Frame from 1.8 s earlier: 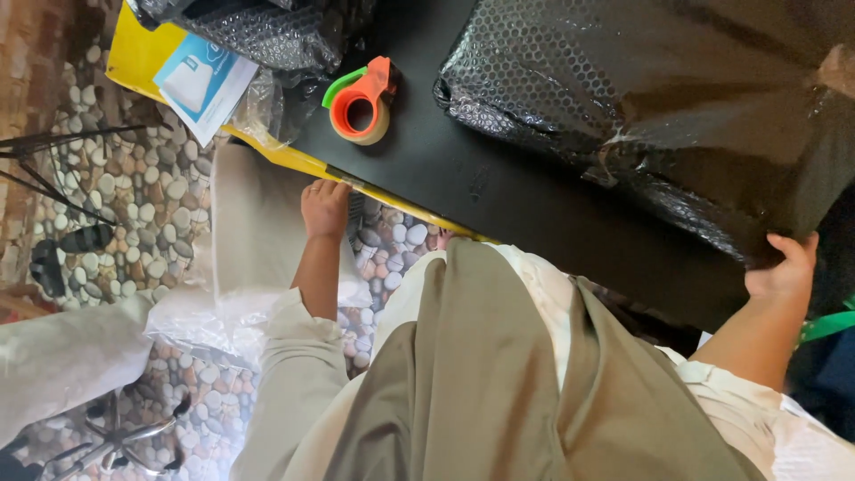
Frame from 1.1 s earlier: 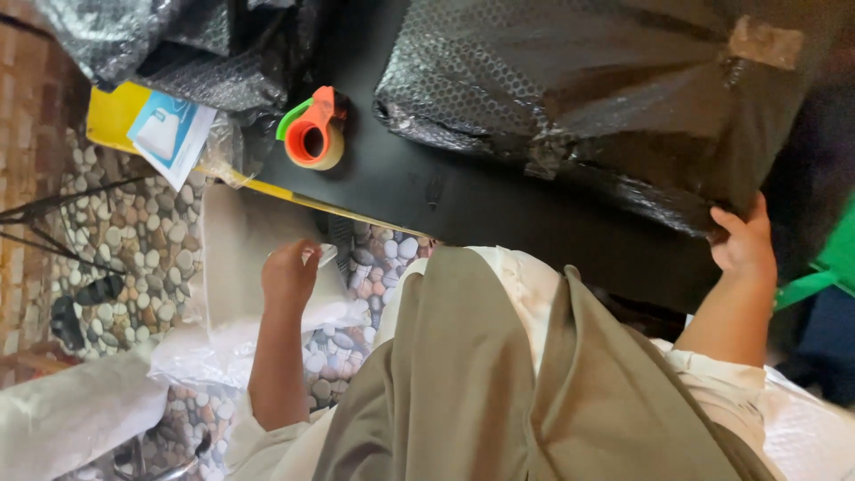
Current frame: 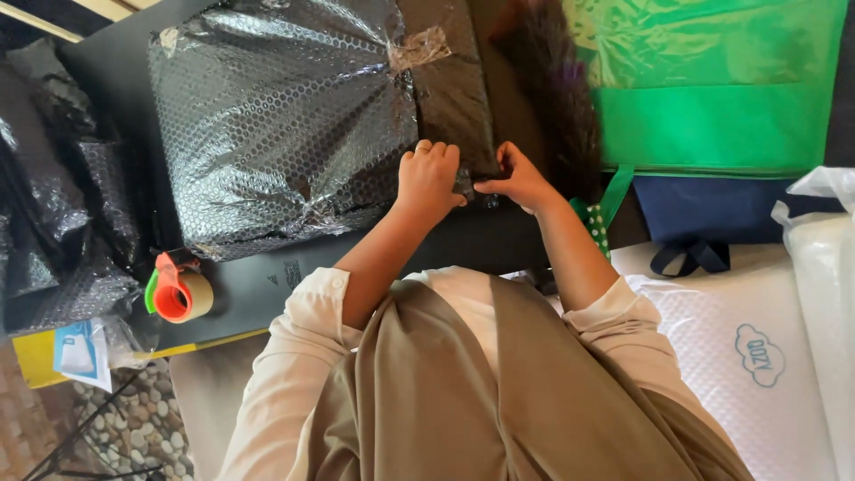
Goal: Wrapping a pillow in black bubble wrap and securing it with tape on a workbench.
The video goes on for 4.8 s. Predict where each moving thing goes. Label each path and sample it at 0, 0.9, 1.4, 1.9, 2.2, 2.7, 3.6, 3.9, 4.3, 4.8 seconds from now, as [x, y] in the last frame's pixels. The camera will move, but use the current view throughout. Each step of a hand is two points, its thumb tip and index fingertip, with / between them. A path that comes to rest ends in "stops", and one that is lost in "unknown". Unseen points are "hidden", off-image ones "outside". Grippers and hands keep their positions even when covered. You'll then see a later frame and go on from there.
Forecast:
feather duster with green handle: [558, 107] [558, 107] [558, 107] [570, 113] [533, 34] [233, 151] [203, 182] [227, 41] [300, 125] [302, 133]
left hand: [459, 204]/[449, 166] [462, 211]/[469, 142] [453, 208]/[445, 171] [221, 201]/[187, 195] [203, 225]/[192, 218] [221, 228]/[214, 223] [249, 215]/[215, 196] [249, 214]/[212, 190] stops
right hand: [476, 190]/[499, 165] [462, 193]/[463, 163] [459, 201]/[455, 168] [577, 204]/[602, 189] [544, 171]/[558, 142] [317, 167]/[314, 157] [299, 176]/[292, 162] [313, 116]/[314, 99] [394, 154]/[397, 136] [397, 176]/[400, 158]

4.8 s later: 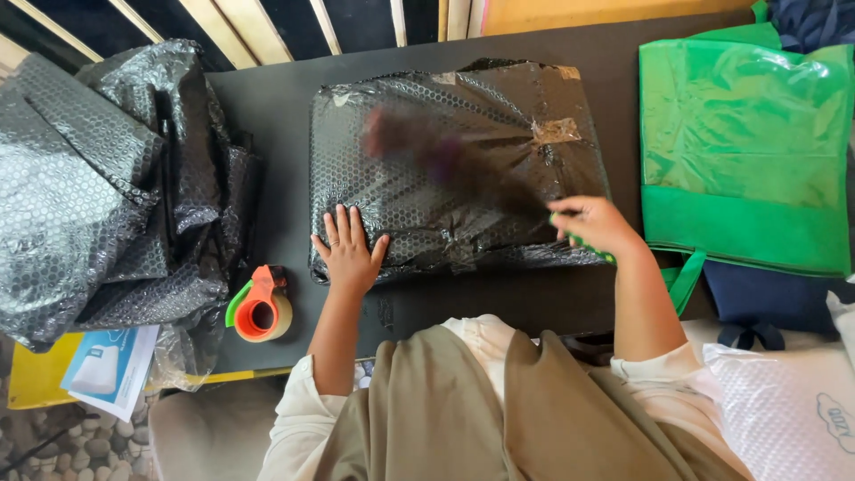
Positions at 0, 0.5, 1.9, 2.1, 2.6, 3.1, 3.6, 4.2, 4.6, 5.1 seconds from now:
pillow wrapped in black bubble wrap: [457, 171] [457, 171] [457, 171] [457, 171] [457, 171] [473, 215] [462, 145] [453, 197] [452, 204] [452, 204]
feather duster with green handle: [468, 174] [473, 175] [626, 131] [530, 183] [632, 197] [635, 144] [635, 144] [635, 144] [632, 200] [691, 142]
strip of clear tape: [584, 231] [584, 231] [584, 231] [584, 231] [584, 231] [647, 214] hidden hidden hidden hidden
left hand: [386, 237]/[353, 210] [386, 237]/[354, 209] [385, 238]/[352, 210] [385, 238]/[353, 209] [312, 247]/[288, 237] [239, 264]/[270, 266] [325, 222]/[289, 201] [336, 240]/[312, 241] [350, 254]/[312, 236] [363, 257]/[330, 232]
right hand: [556, 220]/[552, 207] [564, 226]/[558, 210] [635, 239]/[642, 221] [606, 264]/[607, 248] [633, 253]/[645, 243] [674, 234]/[669, 226] [585, 212]/[619, 174] [572, 214]/[608, 213] [616, 277]/[645, 268] [694, 238]/[704, 230]

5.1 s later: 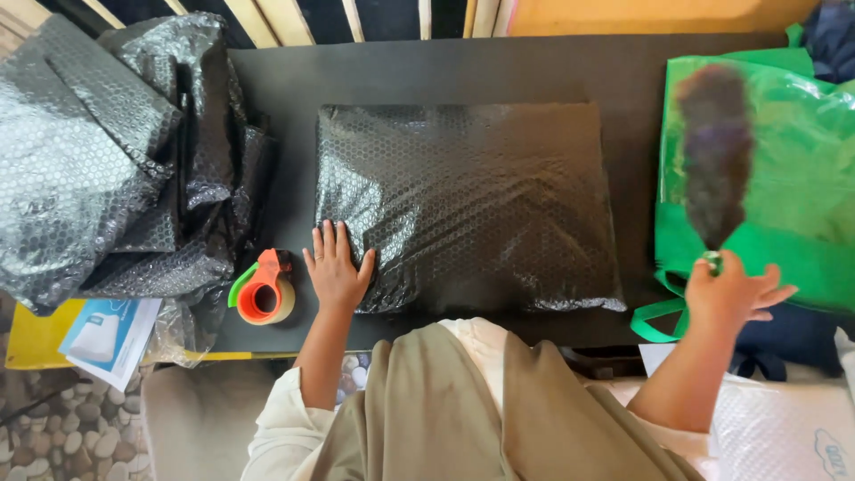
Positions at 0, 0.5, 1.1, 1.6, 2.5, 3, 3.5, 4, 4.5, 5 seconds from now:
feather duster with green handle: [715, 167] [417, 246] [407, 219] [403, 237] [511, 143] [540, 138] [506, 163] [535, 248] [524, 262] [535, 219]
left hand: [371, 251]/[340, 223] [369, 258]/[346, 246] [374, 255]/[341, 228] [373, 255]/[348, 262] [369, 254]/[340, 225] stops
right hand: [706, 263]/[717, 256] [537, 248]/[527, 235] [523, 235]/[514, 220] [520, 240]/[515, 225] [598, 229]/[594, 212] [603, 225]/[602, 209] [604, 240]/[600, 223] [647, 294]/[640, 281] [646, 308]/[635, 296] [650, 303]/[641, 282]

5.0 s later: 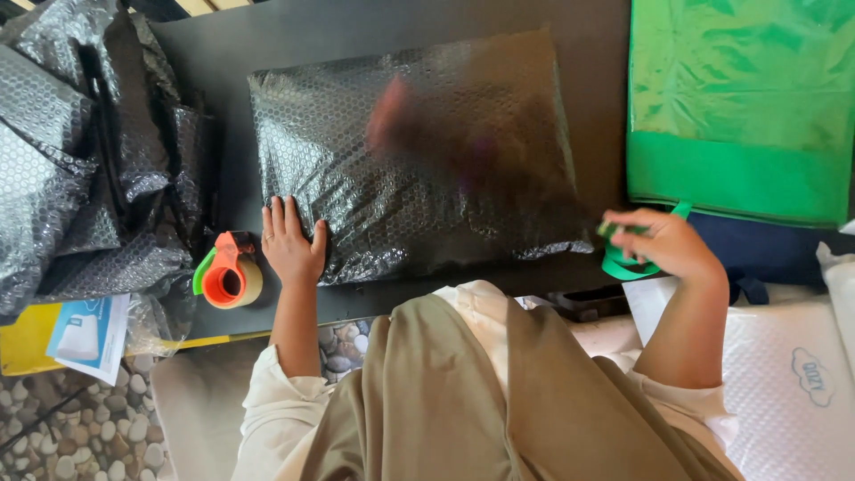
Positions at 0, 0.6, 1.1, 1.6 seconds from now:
pillow wrapped in black bubble wrap: [414, 158] [414, 158] [443, 178] [282, 305]
feather duster with green handle: [484, 163] [666, 95] [648, 92] hidden
left hand: [320, 221]/[288, 198] [268, 207]/[240, 209] [335, 253]/[329, 269] outside/[275, 480]
right hand: [613, 237]/[605, 217] [684, 185]/[703, 171] [582, 158]/[590, 144] [449, 211]/[443, 180]

